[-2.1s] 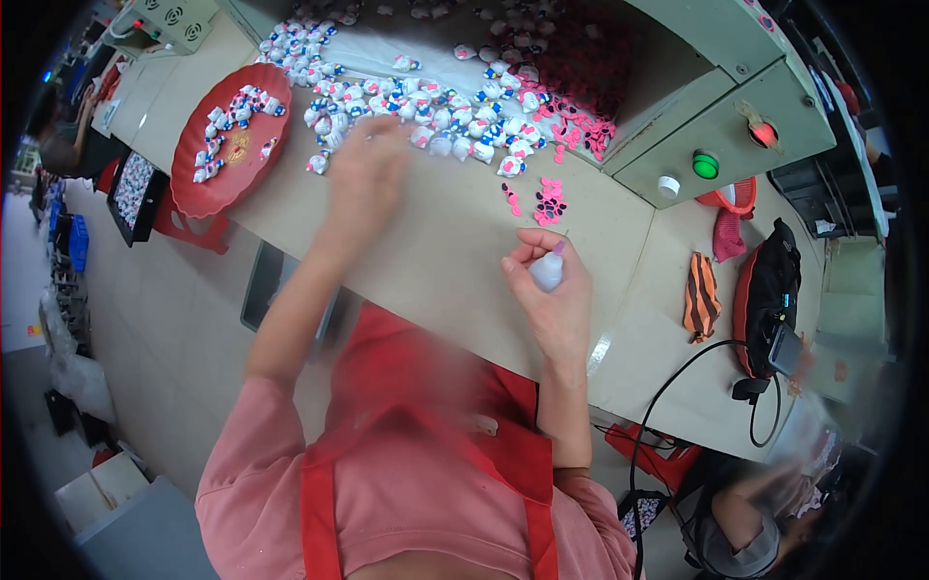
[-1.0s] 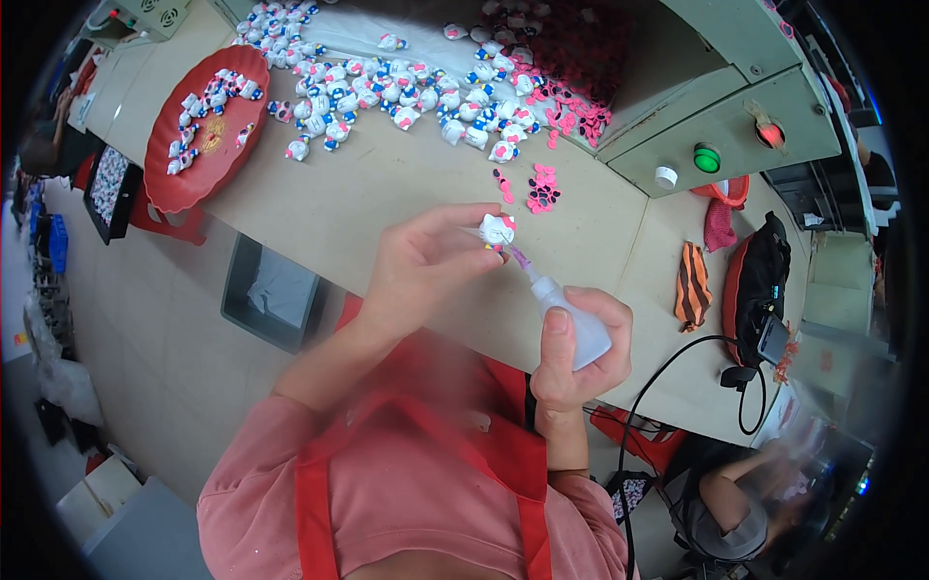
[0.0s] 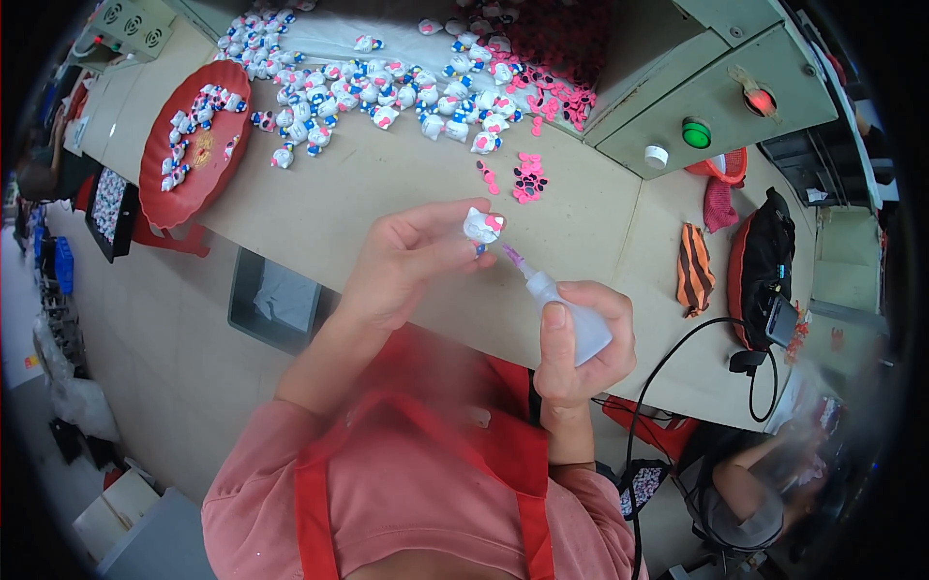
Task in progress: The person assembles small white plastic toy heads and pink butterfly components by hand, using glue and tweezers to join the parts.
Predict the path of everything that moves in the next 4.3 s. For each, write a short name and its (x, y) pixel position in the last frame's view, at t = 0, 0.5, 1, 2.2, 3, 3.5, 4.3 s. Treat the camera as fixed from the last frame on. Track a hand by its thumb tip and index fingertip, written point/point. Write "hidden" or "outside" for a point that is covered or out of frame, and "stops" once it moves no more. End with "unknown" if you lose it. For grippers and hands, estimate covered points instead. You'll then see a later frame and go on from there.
glue bottle with purple nozzle: (570, 318) (552, 253) (508, 198) (523, 252) (530, 253) (501, 240) (538, 244)
white and blue cat toy: (482, 229) (433, 204) (415, 204) (451, 230) (463, 231) (440, 230) hidden
cat toy with pink butterfly wings: (263, 120) (263, 120) (263, 120) (263, 120) (263, 120) (263, 120) (243, 89)
pink butterfly piece: (491, 183) (491, 183) hidden (461, 244) (473, 245) hidden hidden
left hand: (469, 245)/(481, 204) (426, 225)/(437, 187) (409, 224)/(413, 188) (441, 245)/(453, 212) (455, 244)/(463, 211) (424, 236)/(440, 214) (221, 105)/(231, 79)
right hand: (549, 306)/(567, 290) (536, 243)/(540, 226) (495, 198)/(512, 188) (464, 245)/(476, 230) (480, 245)/(486, 235) (449, 238)/(458, 233) (485, 236)/(493, 232)

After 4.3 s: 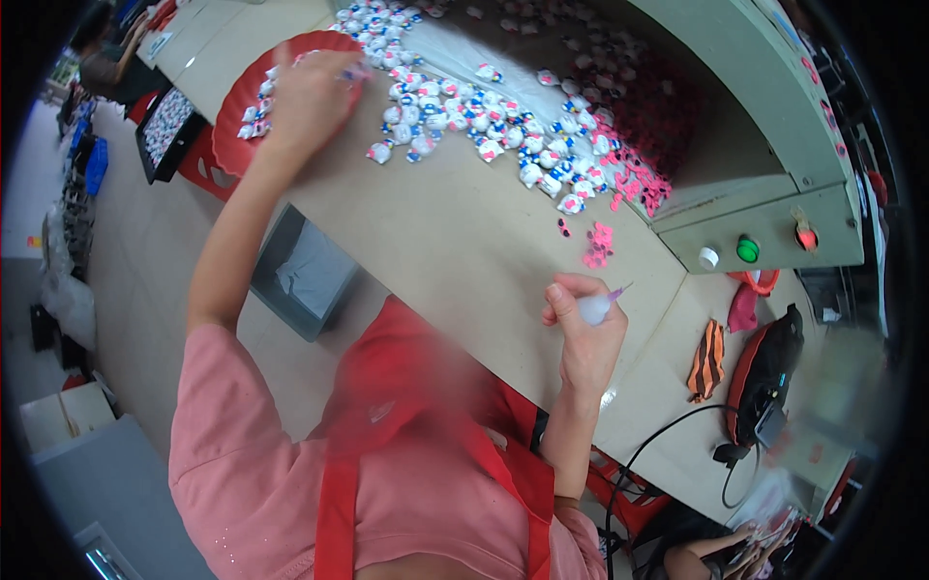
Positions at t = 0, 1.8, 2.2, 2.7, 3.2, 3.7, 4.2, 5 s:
glue bottle with purple nozzle: (594, 307) (593, 323) (589, 321) (584, 324) (586, 325) (586, 310) (590, 309) (604, 326)
left hand: (328, 78)/(346, 57) (573, 370)/(569, 364) (571, 362)/(571, 358) (560, 366)/(561, 358) (556, 356)/(558, 352) (562, 324)/(574, 326) (570, 329)/(580, 335) (551, 189)/(564, 180)
right hand: (552, 288)/(557, 286) (559, 358)/(553, 331) (568, 354)/(551, 332) (567, 360)/(549, 334) (557, 357)/(561, 340) (578, 336)/(558, 336) (586, 352)/(568, 334) (579, 327)/(597, 302)

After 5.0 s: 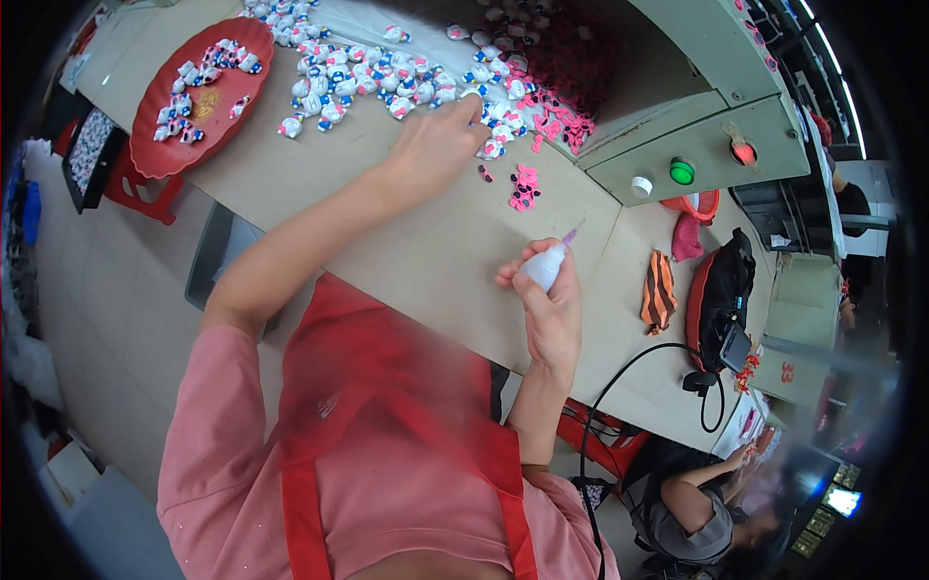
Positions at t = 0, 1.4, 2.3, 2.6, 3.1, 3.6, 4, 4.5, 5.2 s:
glue bottle with purple nozzle: (543, 267) (595, 252) (595, 252) (595, 252) (595, 252) (596, 274) (575, 335) (563, 327) (567, 328)
white and blue cat toy: (466, 145) (466, 145) (466, 145) (466, 145) (466, 145) (479, 201) (517, 228) (511, 231) (513, 234)
left hand: (471, 140)/(484, 129) (522, 267)/(538, 251) (552, 296)/(564, 295) (553, 290)/(559, 289) (456, 205)/(464, 187) (461, 205)/(478, 177) (492, 252)/(501, 204) (485, 260)/(493, 213) (483, 258)/(497, 213)
right hand: (518, 270)/(533, 244) (600, 301)/(606, 292) (572, 324)/(568, 308) (544, 310)/(557, 291) (591, 324)/(601, 313) (579, 271)/(591, 253) (551, 342)/(581, 313) (549, 325)/(569, 305) (550, 324)/(567, 306)

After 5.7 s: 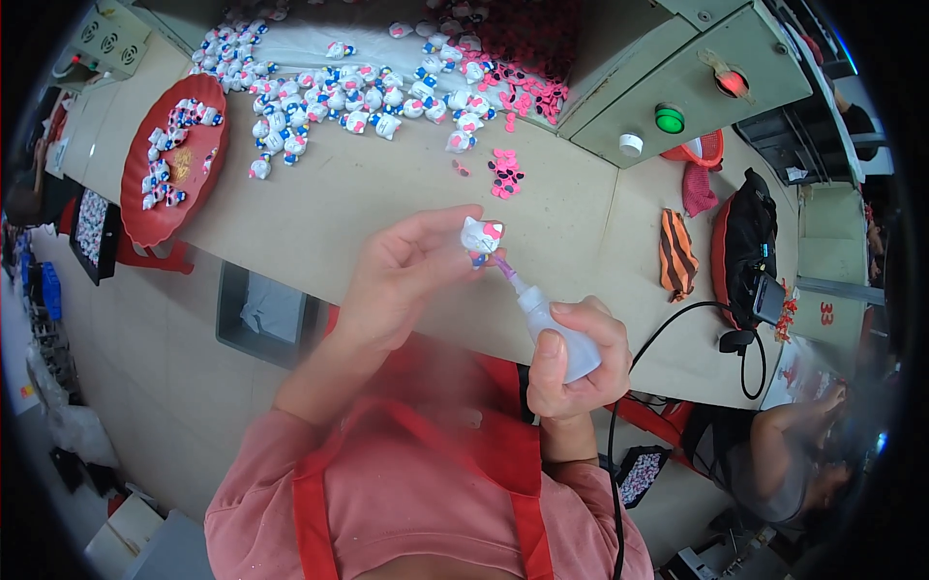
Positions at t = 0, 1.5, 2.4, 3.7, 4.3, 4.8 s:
glue bottle with purple nozzle: (559, 336) (531, 259) (523, 268) (517, 260) (555, 320) (539, 317)
white and blue cat toy: (480, 239) (462, 235) (464, 240) hidden hidden hidden
white and blue cat toy: hidden hidden hidden (307, 150) (470, 220) (464, 226)
pink butterfly piece: (460, 168) (463, 247) (471, 254) hidden hidden hidden
left hand: (463, 253)/(473, 208) (453, 250)/(462, 213) (453, 249)/(460, 223) (315, 163)/(312, 137) (466, 245)/(467, 192) (457, 257)/(454, 197)
right hand: (546, 327)/(564, 308) (479, 255)/(492, 248) (477, 257)/(485, 241) (483, 261)/(501, 226) (547, 308)/(577, 278) (527, 306)/(548, 287)

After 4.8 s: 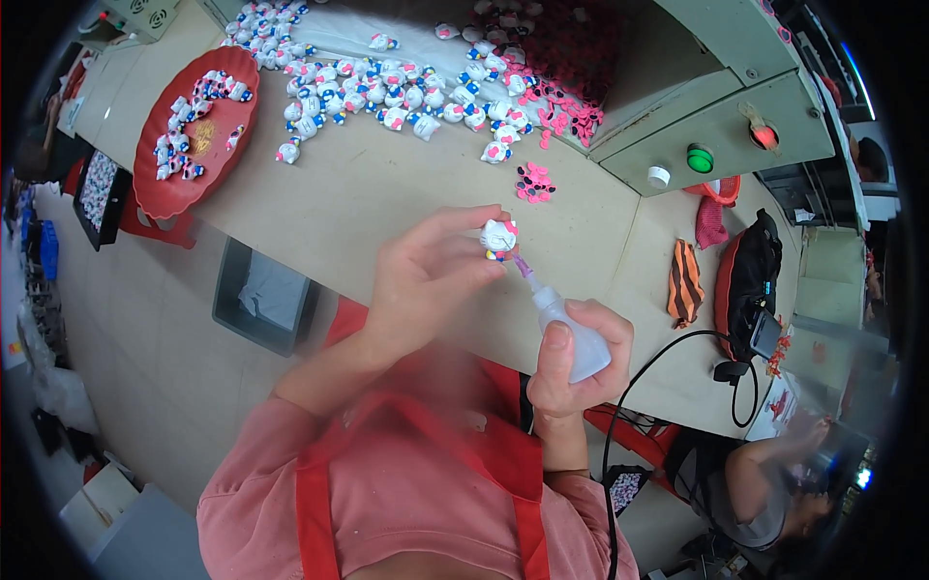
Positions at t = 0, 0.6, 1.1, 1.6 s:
glue bottle with purple nozzle: (572, 335) (577, 340) (579, 338) (569, 220)
white and blue cat toy: (499, 238) (498, 238) (497, 237) (452, 223)
left hand: (490, 267)/(493, 209) (490, 264)/(496, 210) (487, 261)/(497, 210) (445, 246)/(448, 200)
right hand: (553, 322)/(578, 307) (555, 326)/(579, 312) (560, 325)/(581, 311) (545, 218)/(553, 207)

